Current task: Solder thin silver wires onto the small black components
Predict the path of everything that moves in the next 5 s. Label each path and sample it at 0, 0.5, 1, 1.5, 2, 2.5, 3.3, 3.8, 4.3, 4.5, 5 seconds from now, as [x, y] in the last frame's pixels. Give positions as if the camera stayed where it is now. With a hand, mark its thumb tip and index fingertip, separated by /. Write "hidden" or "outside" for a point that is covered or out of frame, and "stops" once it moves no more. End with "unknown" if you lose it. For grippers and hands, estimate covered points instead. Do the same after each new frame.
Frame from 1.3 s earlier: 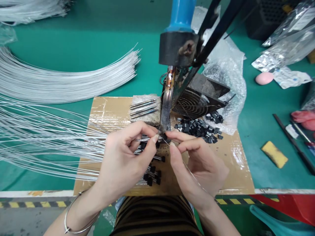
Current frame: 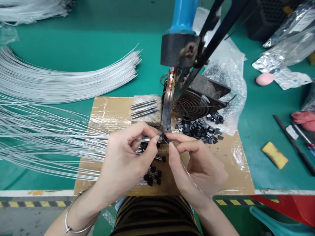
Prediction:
length of solder wire: [188, 172] [188, 173] [188, 172] [188, 173] [194, 168] [249, 158] [240, 154] [239, 155] [239, 156] [246, 159] [196, 182]
thin silver wire: hidden hidden hidden hidden hidden hidden hidden [115, 93] [100, 83] [92, 91] [131, 161]
left hand: [156, 138]/[158, 143] [157, 139]/[158, 143] [157, 139]/[159, 144] [156, 140]/[157, 145] [150, 144]/[153, 147] [120, 130]/[123, 130] [112, 88]/[111, 89] [114, 92]/[114, 95] [100, 82]/[101, 86] [94, 88]/[93, 94] [131, 158]/[126, 168]
right hand: [171, 149]/[172, 155] [170, 149]/[172, 154] [170, 148]/[172, 153] [169, 150]/[171, 153] [180, 148]/[183, 151] [270, 153]/[238, 146] [256, 146]/[229, 146] [246, 144]/[226, 147] [247, 145]/[227, 148] [275, 155]/[233, 149] [168, 172]/[170, 180]

